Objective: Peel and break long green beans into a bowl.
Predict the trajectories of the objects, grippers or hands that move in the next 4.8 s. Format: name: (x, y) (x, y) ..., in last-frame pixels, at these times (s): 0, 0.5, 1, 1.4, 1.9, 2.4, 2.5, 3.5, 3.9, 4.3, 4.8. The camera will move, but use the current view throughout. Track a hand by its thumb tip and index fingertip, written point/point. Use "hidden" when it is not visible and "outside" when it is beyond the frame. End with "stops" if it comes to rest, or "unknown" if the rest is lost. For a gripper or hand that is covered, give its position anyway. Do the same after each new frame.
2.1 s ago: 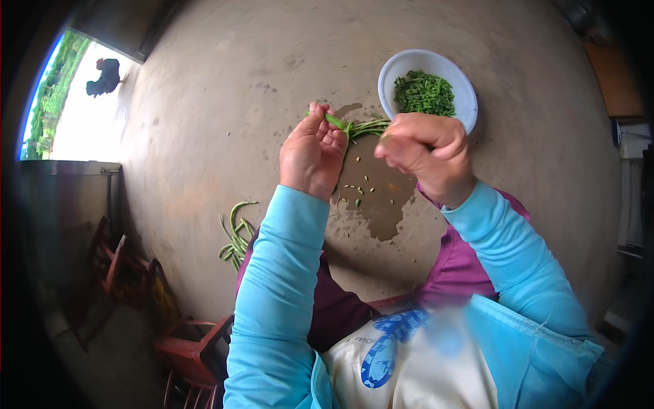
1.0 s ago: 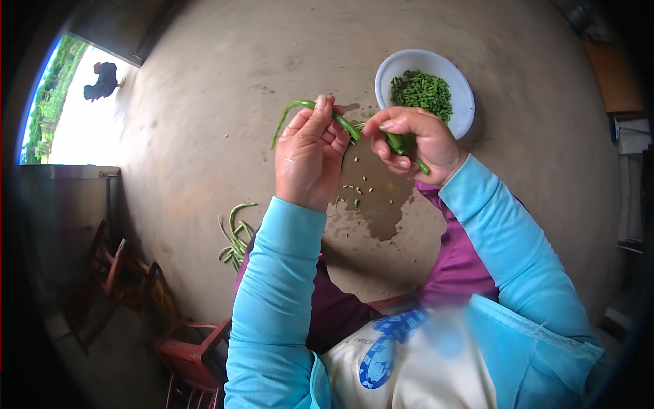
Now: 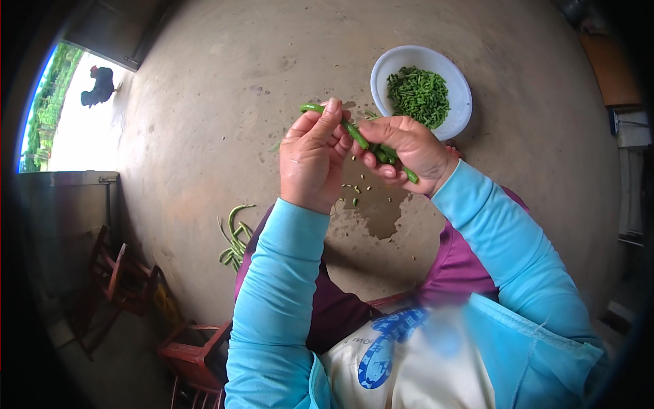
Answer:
long green bean: (339, 119) (339, 118) (345, 115) (329, 113) (354, 116) (331, 109) (338, 108) (310, 105) (330, 109) (342, 106) (342, 100)
handful of green bean pieces: (389, 156) (391, 159) (392, 162) (397, 157) (402, 151) (405, 140) (407, 130) (431, 108) (402, 144) (411, 111) (411, 105)
left hand: (331, 106)/(336, 111) (325, 104)/(330, 104) (336, 104)/(338, 107) (325, 103)/(328, 102) (343, 104)/(350, 105) (324, 104)/(331, 101) (331, 102)/(338, 100) (314, 102)/(320, 97) (341, 107)/(346, 105) (362, 100)/(364, 94) (353, 92)/(356, 89)
right hand: (368, 122)/(365, 146) (372, 143)/(375, 145) (363, 135)/(367, 155) (384, 145)/(391, 145) (372, 123)/(374, 140) (380, 105)/(381, 127) (395, 89)/(394, 108) (421, 73)/(419, 87) (377, 118)/(375, 133) (397, 82)/(396, 91) (398, 68)/(398, 85)

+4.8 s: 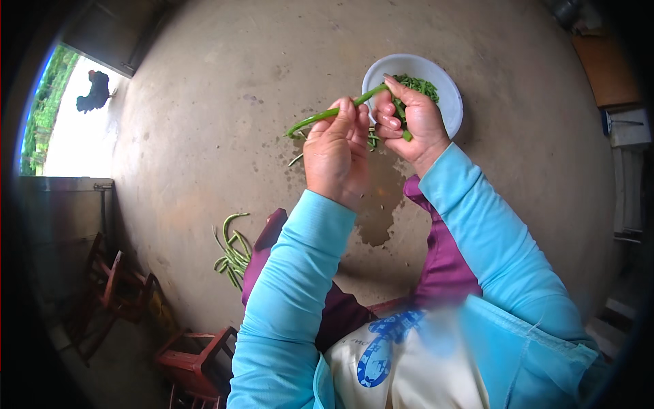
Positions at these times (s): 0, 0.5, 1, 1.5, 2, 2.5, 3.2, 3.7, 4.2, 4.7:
long green bean: (333, 112) (300, 111) (322, 116) (327, 112) (326, 111) (329, 114) (340, 119) (330, 124) (317, 113) (325, 117)
handful of green bean pieces: (401, 116) (419, 118) (407, 130) (395, 142) (449, 61) hidden hidden hidden hidden hidden
left hand: (344, 105)/(347, 101) (327, 108)/(333, 102) (346, 119)/(354, 118) (372, 129)/(367, 118) (373, 138)/(364, 126) (369, 134)/(364, 126) (330, 114)/(342, 114) (328, 116)/(339, 122) (315, 111)/(324, 118) (312, 109)/(319, 117)
right hand: (388, 80)/(388, 97) (402, 88)/(400, 107) (370, 119)/(369, 130) (375, 110)/(371, 126) (431, 53)/(431, 57) (439, 56)/(434, 56) (380, 125)/(380, 150) (366, 153)/(368, 165) (350, 140)/(360, 161) (369, 116)/(368, 139)

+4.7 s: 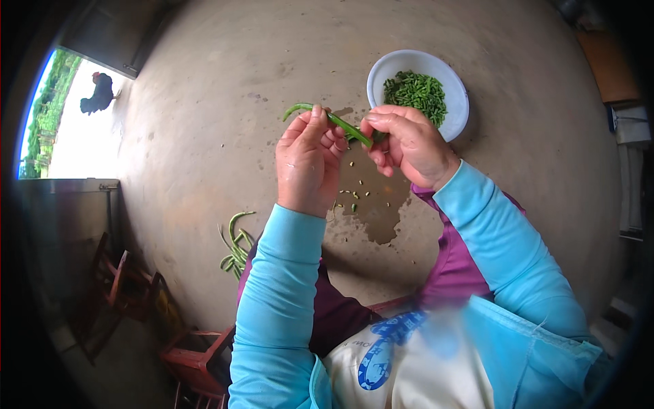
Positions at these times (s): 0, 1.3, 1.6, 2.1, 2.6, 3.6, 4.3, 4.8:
long green bean: (327, 115) (305, 117) (332, 116) (330, 124) (336, 112) (348, 122) (351, 122) (366, 141)
left hand: (314, 107)/(321, 114) (284, 110)/(293, 113) (318, 108)/(326, 117) (313, 112)/(321, 114) (324, 105)/(330, 108) (332, 107)/(337, 108) (340, 117)/(346, 115) (353, 125)/(353, 126)
right hand: (372, 113)/(372, 137) (365, 146)/(377, 148) (368, 117)/(366, 139) (357, 144)/(365, 144) (355, 128)/(357, 150) (361, 125)/(357, 144) (387, 103)/(388, 118) (373, 136)/(366, 141)

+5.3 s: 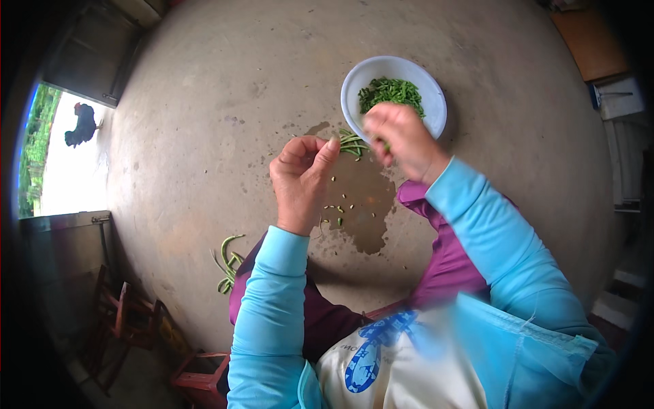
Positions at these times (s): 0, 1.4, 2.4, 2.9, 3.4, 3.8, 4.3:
long green bean: hidden (330, 176) (310, 174) (285, 180) (233, 174) (256, 170) (302, 174)
left hand: (329, 141)/(328, 146) (331, 197)/(326, 195) (271, 160)/(277, 150) (267, 167)/(269, 164) (218, 172)/(215, 166) (241, 165)/(242, 155) (280, 163)/(284, 155)
right hand: (366, 121)/(368, 131) (406, 118)/(407, 116) (337, 186)/(330, 196) (326, 199)/(326, 197) (379, 164)/(376, 157) (377, 183)/(367, 170) (331, 169)/(326, 195)

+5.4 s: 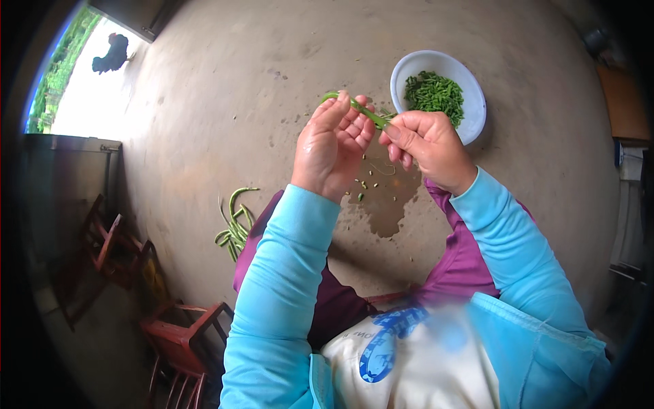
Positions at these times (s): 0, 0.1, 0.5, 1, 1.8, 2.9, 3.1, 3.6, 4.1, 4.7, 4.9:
long green bean: (358, 105) (361, 102) (356, 113) (375, 111) (374, 116) (373, 119) (374, 118) (338, 102) (377, 113) (372, 111) (379, 108)
left hand: (347, 100)/(347, 96) (358, 105)/(355, 97) (355, 116)/(348, 107) (374, 115)/(372, 102) (366, 105)/(361, 104) (358, 103)/(361, 105) (362, 105)/(365, 105) (338, 97)/(340, 96) (364, 100)/(369, 105) (361, 100)/(365, 101) (371, 98)/(374, 97)
right hand: (389, 129)/(388, 147) (392, 123)/(390, 142) (389, 150)/(392, 151) (394, 119)/(394, 143) (396, 136)/(400, 140) (392, 129)/(398, 147) (394, 135)/(392, 144) (429, 122)/(431, 143) (403, 109)/(402, 128) (392, 123)/(397, 130) (406, 122)/(414, 129)

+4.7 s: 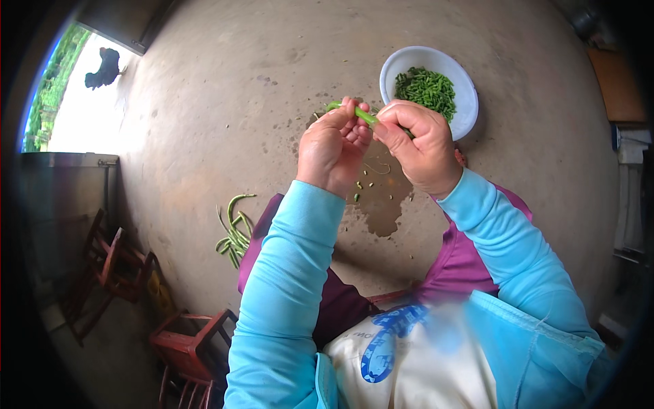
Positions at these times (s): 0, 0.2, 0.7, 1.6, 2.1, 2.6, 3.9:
long green bean: (358, 112) (364, 109) (338, 102) (353, 111) (357, 119) (359, 102) (304, 95)
left hand: (347, 102)/(351, 102) (356, 99)/(360, 98) (326, 92)/(328, 93) (347, 103)/(351, 106) (340, 102)/(342, 102) (354, 98)/(356, 97) (290, 88)/(300, 87)
right hand: (378, 123)/(383, 130) (390, 121)/(399, 128) (431, 73)/(427, 79) (410, 99)/(398, 103) (383, 121)/(389, 150) (401, 86)/(403, 106) (417, 76)/(423, 90)

